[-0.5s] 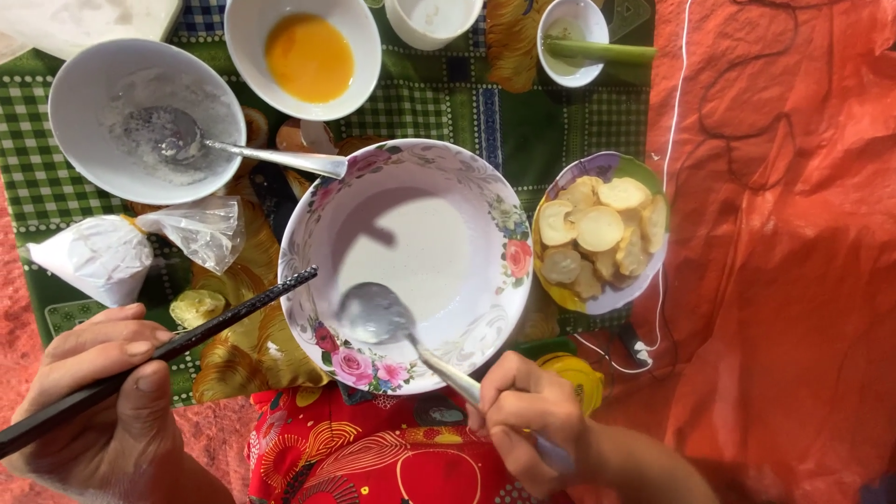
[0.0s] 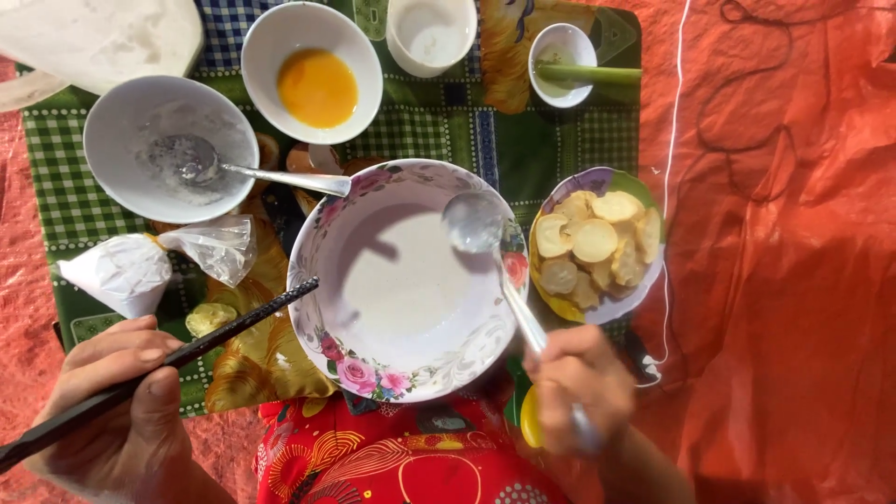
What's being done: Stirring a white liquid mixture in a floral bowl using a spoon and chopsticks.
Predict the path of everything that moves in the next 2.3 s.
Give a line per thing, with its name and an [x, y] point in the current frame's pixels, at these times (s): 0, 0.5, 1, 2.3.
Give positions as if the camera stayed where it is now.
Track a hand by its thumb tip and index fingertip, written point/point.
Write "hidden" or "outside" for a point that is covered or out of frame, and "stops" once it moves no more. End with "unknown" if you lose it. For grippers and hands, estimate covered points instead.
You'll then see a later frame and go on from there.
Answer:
metal spoon: [510, 291] [387, 320] [423, 262] [476, 237]
black chopsticks: [160, 368] [122, 386] [145, 397] [226, 377]
left hand: [163, 362]/[153, 355] [120, 386]/[113, 377] [176, 379]/[166, 371] [265, 354]/[258, 347]
right hand: [547, 374]/[544, 390] [416, 406]/[442, 418] [482, 340]/[468, 360] [531, 310]/[541, 330]

